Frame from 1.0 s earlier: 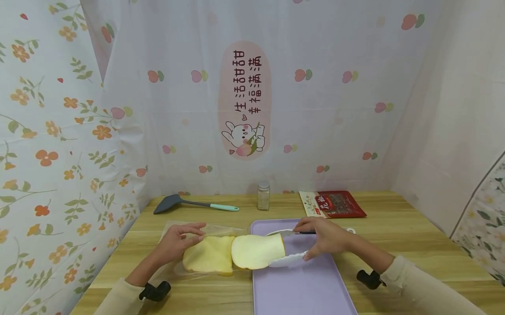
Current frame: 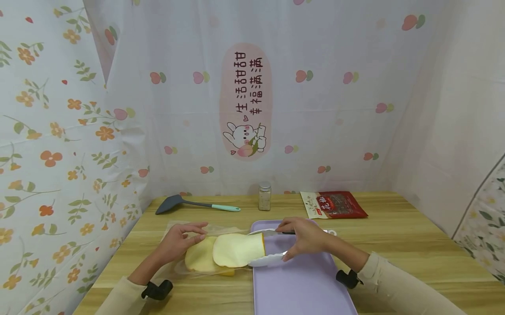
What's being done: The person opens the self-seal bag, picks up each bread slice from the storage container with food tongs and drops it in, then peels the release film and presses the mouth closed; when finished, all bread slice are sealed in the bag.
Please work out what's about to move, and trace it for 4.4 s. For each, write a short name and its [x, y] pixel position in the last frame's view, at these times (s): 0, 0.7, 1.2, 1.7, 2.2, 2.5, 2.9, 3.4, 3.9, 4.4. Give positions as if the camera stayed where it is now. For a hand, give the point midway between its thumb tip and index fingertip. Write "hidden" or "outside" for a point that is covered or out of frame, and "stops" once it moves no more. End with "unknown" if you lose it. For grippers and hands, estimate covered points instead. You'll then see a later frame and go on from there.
white bread slice with brown crust: [238, 249] [226, 249] [218, 249] [214, 250] stops
white-tipped metal food tongs: [286, 244] [275, 244] [265, 244] [259, 245] [260, 245] [259, 245] [260, 246] [261, 245] [262, 245] [265, 246]
right hand: [281, 247] [268, 248] [260, 248] [255, 249] [255, 249] [255, 249] [255, 250] [256, 249] [258, 248] [260, 249]

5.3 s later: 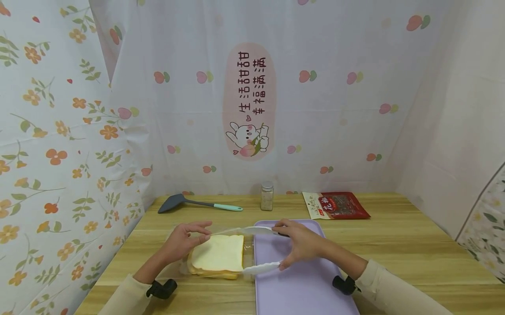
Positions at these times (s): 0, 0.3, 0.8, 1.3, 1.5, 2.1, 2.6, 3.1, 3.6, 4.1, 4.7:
white-tipped metal food tongs: [282, 247] [292, 248] [317, 249] [343, 251] [350, 251] [376, 251] [385, 252] [387, 253] stops
left hand: [213, 238] [212, 238] [213, 240] [214, 241] [214, 242] [215, 243] [215, 243] [216, 246] [217, 244] [224, 231] [231, 226]
right hand: [277, 249] [285, 250] [311, 250] [336, 251] [344, 250] [368, 249] [380, 251] [383, 251] [375, 244] [317, 250] [247, 289]

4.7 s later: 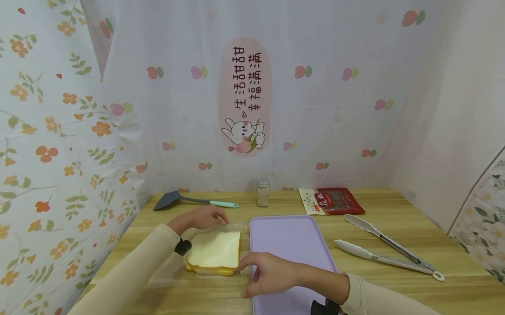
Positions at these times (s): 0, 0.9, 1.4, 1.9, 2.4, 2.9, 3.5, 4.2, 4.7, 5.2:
white bread slice with brown crust: [215, 249] [210, 253] [207, 257] stops
bread slice with yellow crust: [212, 272] [207, 275] [204, 280] stops
clear self-seal bag: [209, 253] [206, 257] [203, 259] stops
left hand: [227, 223] [228, 232] [227, 235] [240, 232] [241, 233] stops
right hand: [243, 285] [230, 305] [231, 305] [244, 266] [250, 239] [248, 240] [246, 240] stops

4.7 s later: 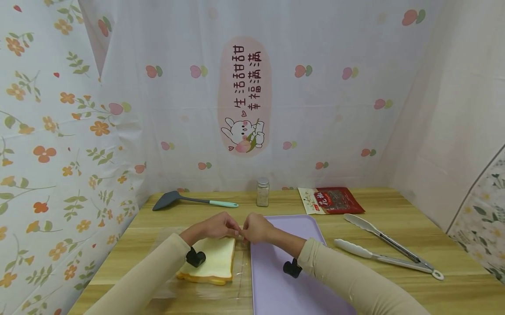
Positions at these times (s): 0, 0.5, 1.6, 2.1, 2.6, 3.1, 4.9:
right hand: [244, 238] [245, 237] [250, 232] [255, 230] [252, 235] [254, 243] unknown

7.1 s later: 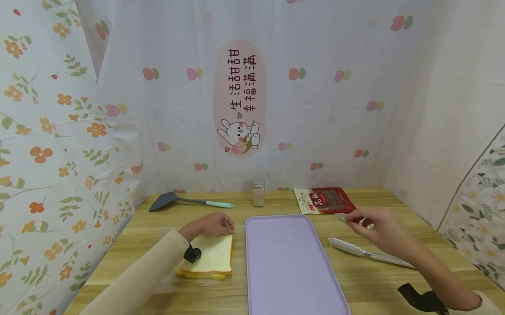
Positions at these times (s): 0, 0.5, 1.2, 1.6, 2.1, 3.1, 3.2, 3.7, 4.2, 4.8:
thin clear release film strip: [333, 233] [328, 209] [339, 255] hidden hidden hidden hidden hidden hidden hidden
right hand: [350, 227] [345, 207] [355, 261] [356, 256] [330, 255] [238, 281] [235, 280] [232, 274] [234, 267] [226, 278]

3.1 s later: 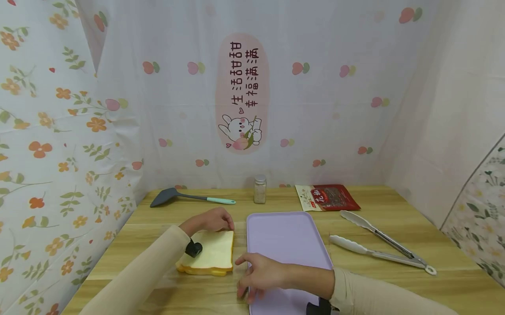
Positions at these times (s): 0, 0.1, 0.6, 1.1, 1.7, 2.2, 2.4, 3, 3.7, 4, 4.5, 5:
white bread slice with brown crust: [208, 249] [208, 249] [208, 249] [208, 249] [208, 249] [207, 244] [211, 241] [235, 229] [262, 215] [257, 214] [259, 216] [267, 217]
bread slice with yellow crust: [207, 272] [207, 272] [207, 272] [207, 272] [206, 271] [219, 248] [224, 239] [240, 211] [261, 191] [260, 191] [262, 194] [268, 196]
clear self-seal bag: [205, 253] [205, 253] [204, 253] [205, 253] [204, 252] [202, 250] [206, 248] [230, 244] [263, 218] [260, 217] [261, 217] [268, 218]
left hand: [233, 229] [232, 229] [231, 228] [231, 229] [231, 228] [225, 214] [221, 207] [211, 194] [238, 169] [233, 168] [237, 169] [236, 171]
right hand: [239, 279] [236, 277] [233, 271] [235, 264] [227, 275] [230, 276] [238, 269] [269, 227] [307, 179] [306, 175] [303, 176] [310, 169]

